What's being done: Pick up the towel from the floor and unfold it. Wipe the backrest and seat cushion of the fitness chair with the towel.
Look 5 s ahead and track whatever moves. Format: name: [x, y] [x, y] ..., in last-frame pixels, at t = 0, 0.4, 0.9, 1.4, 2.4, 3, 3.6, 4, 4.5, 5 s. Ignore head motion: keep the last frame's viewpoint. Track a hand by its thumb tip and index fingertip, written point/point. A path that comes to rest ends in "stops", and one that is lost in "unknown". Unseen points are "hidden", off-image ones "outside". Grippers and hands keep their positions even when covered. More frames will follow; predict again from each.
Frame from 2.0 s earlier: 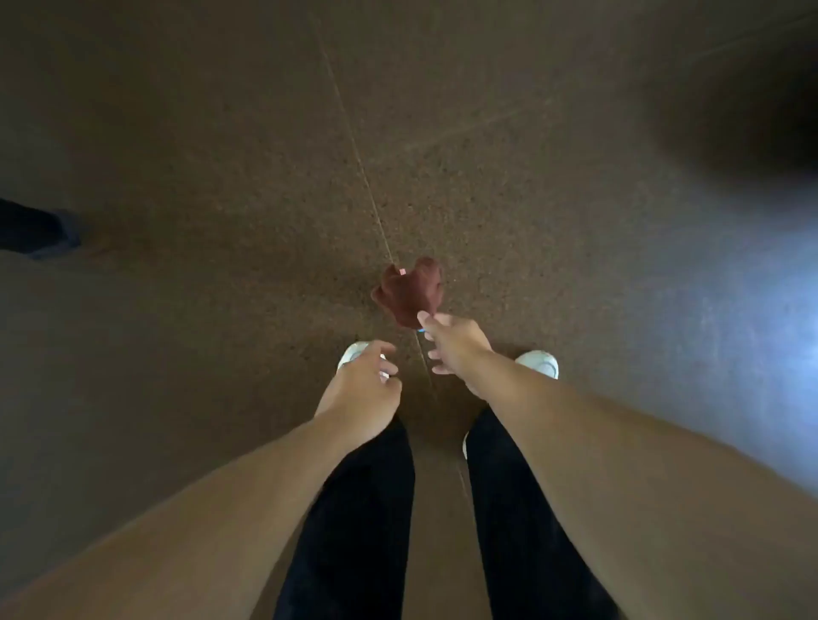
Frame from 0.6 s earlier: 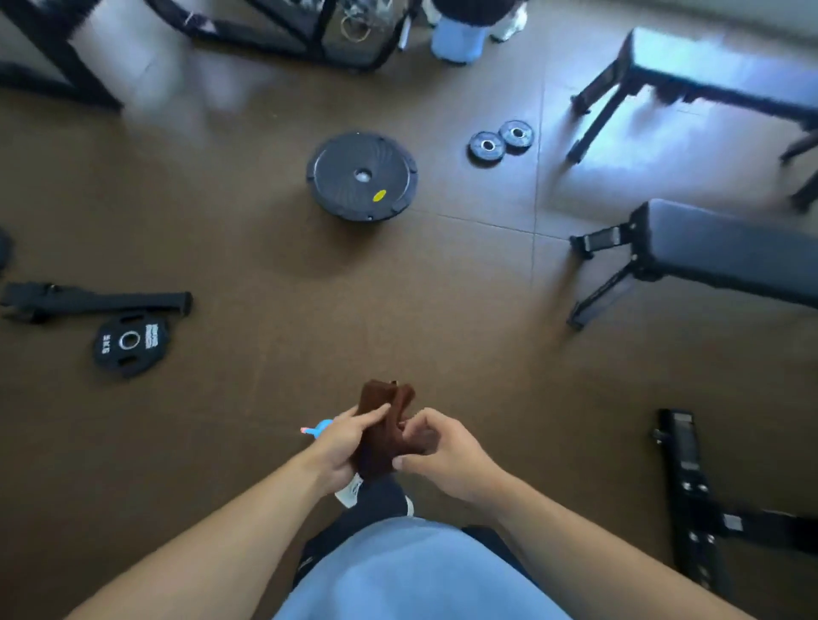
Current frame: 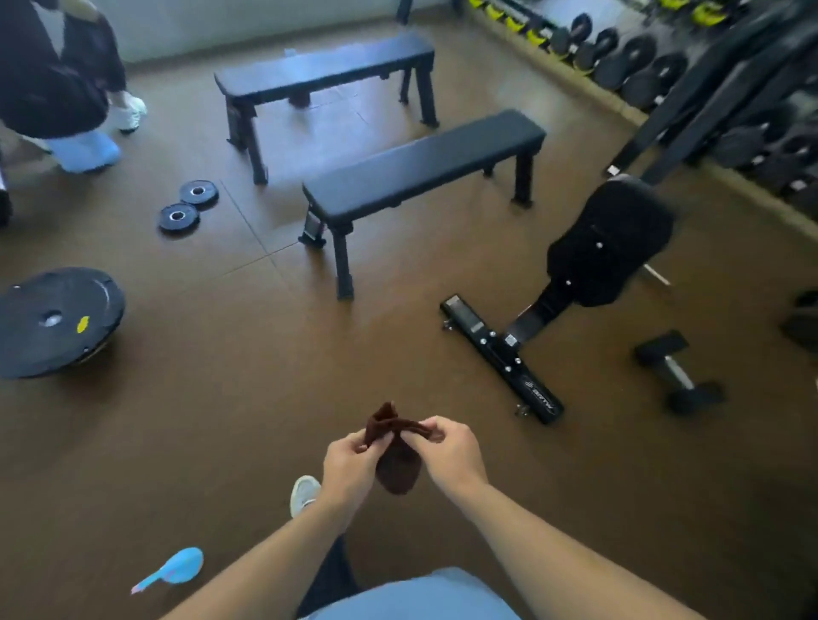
brown towel: [396, 450] [505, 374] [607, 326] [718, 298] [678, 207] [635, 201] [634, 192] [601, 231] [597, 211] [630, 200]
left hand: [389, 437]/[395, 432] [503, 394]/[486, 367] [605, 329]/[603, 317] [736, 250]/[713, 260] [652, 170]/[639, 172] [623, 186]/[606, 199] [626, 184]/[622, 199] [625, 184]/[642, 195] stops
right hand: [404, 432]/[410, 440] [523, 366]/[531, 375] [628, 321]/[625, 325] [713, 346]/[701, 332] [685, 201]/[666, 207] [641, 176]/[608, 198] [637, 178]/[613, 188] [604, 217]/[591, 236] [600, 195]/[582, 212] [634, 183]/[608, 195]

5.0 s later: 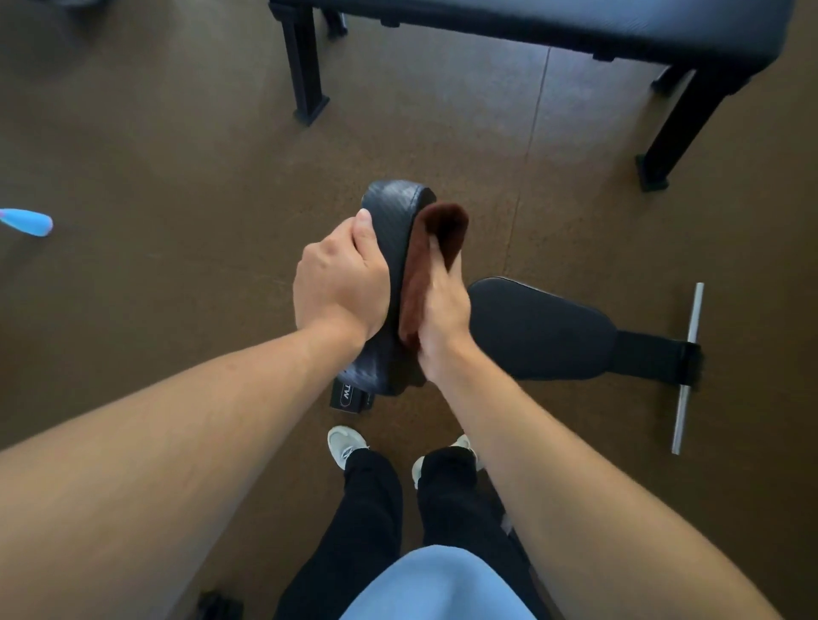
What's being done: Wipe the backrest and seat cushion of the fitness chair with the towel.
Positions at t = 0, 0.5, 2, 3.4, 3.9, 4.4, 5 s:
brown towel: [427, 262] [425, 338] [361, 246] [419, 211] [443, 229] [358, 303] [417, 385]
left hand: [352, 210]/[363, 263] [352, 208]/[365, 263] [281, 255]/[317, 276] [384, 162]/[390, 163] [375, 131]/[377, 158] [246, 420]/[277, 423] [314, 388]/[327, 369]
right hand: [425, 234]/[438, 223] [424, 325]/[439, 313] [351, 248]/[387, 194] [401, 198]/[399, 204] [441, 202]/[442, 198] [314, 340]/[325, 278] [419, 354]/[416, 359]

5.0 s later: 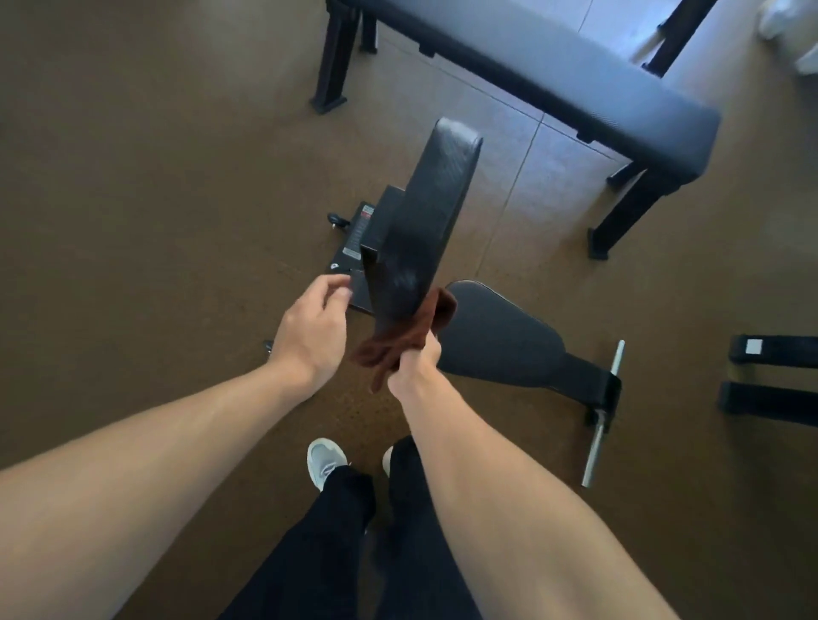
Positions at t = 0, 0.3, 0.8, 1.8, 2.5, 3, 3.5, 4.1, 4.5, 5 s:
brown towel: [406, 335] [428, 298] [424, 296] [452, 259] [429, 395] [526, 329] [482, 290] [467, 322] [445, 334] [536, 353]
left hand: [338, 284]/[347, 278] [347, 287]/[354, 290] [506, 174]/[482, 173] [514, 187]/[478, 197] unknown
right hand: [420, 301]/[407, 316] [442, 268]/[433, 271] [441, 265]/[436, 281] [467, 232]/[457, 232] [449, 363]/[434, 378] [503, 346]/[508, 325] [452, 303]/[459, 279] [446, 330]/[445, 303] [426, 359]/[421, 338] [519, 367]/[524, 344]

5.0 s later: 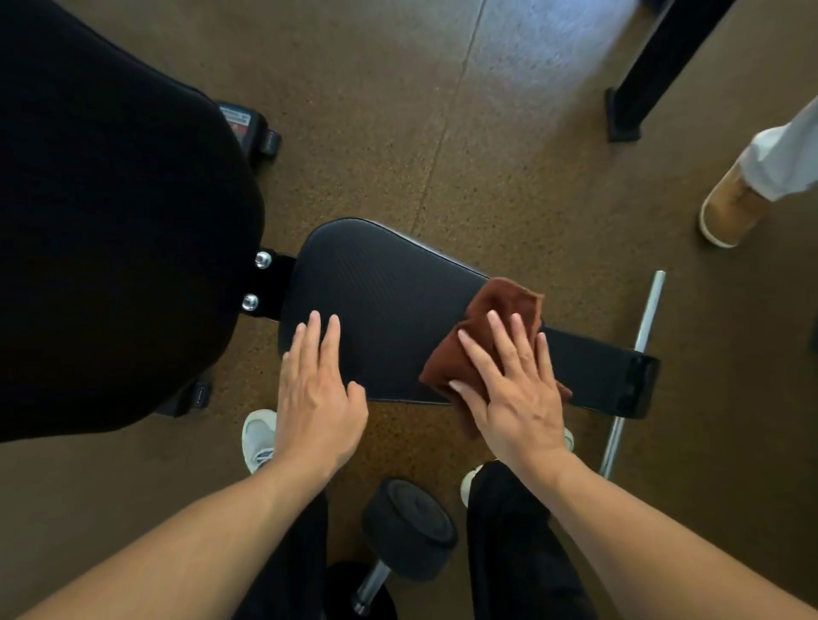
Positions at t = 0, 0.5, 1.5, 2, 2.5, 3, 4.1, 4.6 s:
brown towel: [488, 348] [452, 288] [342, 249] [496, 313] [521, 358] [381, 341] [374, 342] [485, 324]
left hand: [352, 376]/[328, 310] [371, 378]/[355, 295] [380, 361]/[342, 305] [378, 361]/[342, 307] [379, 359]/[344, 319] [271, 446]/[249, 391] [278, 396]/[261, 317] [388, 366]/[339, 253]
right hand: [456, 379]/[466, 330] [431, 229]/[449, 246] [296, 230]/[312, 215] [497, 280]/[514, 263] [482, 385]/[508, 345] [367, 397]/[325, 350] [356, 402]/[330, 350] [448, 323]/[459, 278]

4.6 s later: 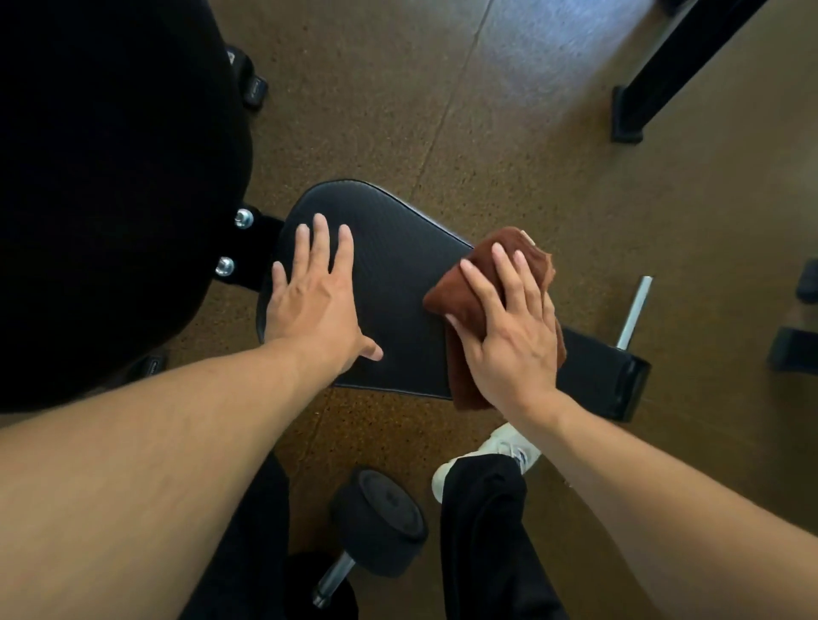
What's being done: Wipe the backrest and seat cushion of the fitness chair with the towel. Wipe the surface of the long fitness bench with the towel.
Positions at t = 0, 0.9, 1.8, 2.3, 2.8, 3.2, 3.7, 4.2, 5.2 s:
brown towel: [493, 313] [492, 293] [311, 290] [474, 357] [714, 523] outside hidden hidden hidden
left hand: [382, 351]/[338, 218] [388, 349]/[346, 215] [229, 426]/[187, 339] [344, 428]/[332, 393] [680, 559]/[627, 479] outside unknown
right hand: [454, 309]/[470, 260] [470, 257]/[473, 219] [257, 361]/[242, 330] [477, 417]/[422, 398] [733, 480]/[742, 415] outside unknown

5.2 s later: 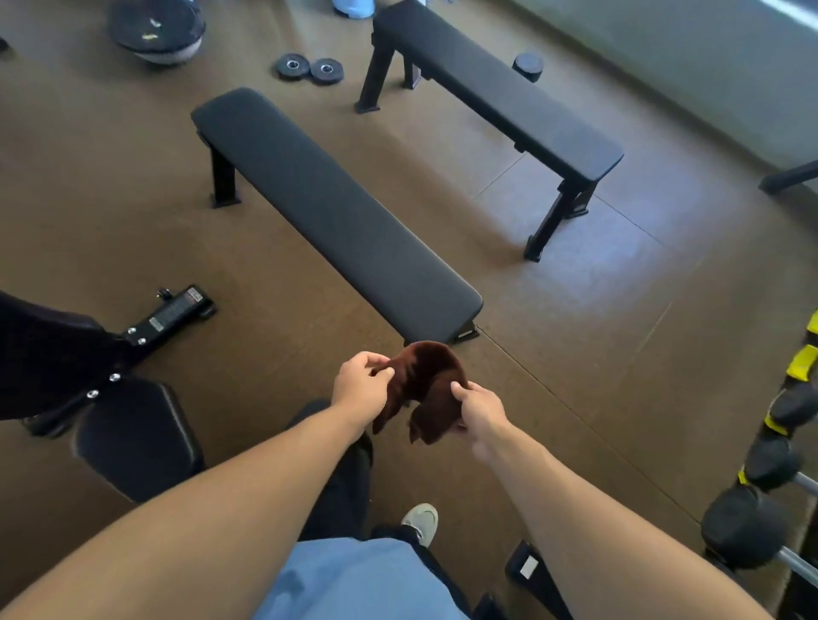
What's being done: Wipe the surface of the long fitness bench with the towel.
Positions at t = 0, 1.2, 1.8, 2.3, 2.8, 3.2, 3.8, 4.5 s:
brown towel: [423, 381] [432, 304] [442, 296] [442, 296] [429, 303] [427, 308] [430, 311] [384, 266]
left hand: [386, 366]/[385, 360] [400, 325]/[401, 322] [427, 292]/[424, 282] [416, 311]/[420, 297] [397, 327]/[382, 322] [395, 318]/[388, 324] [388, 331]/[386, 334] [373, 293]/[373, 269]
right hand: [452, 389]/[448, 388] [456, 282]/[473, 272] [440, 278]/[457, 268] [429, 290]/[445, 277] [421, 301]/[429, 296] [450, 292]/[452, 296] [404, 315]/[433, 298] [385, 273]/[384, 254]

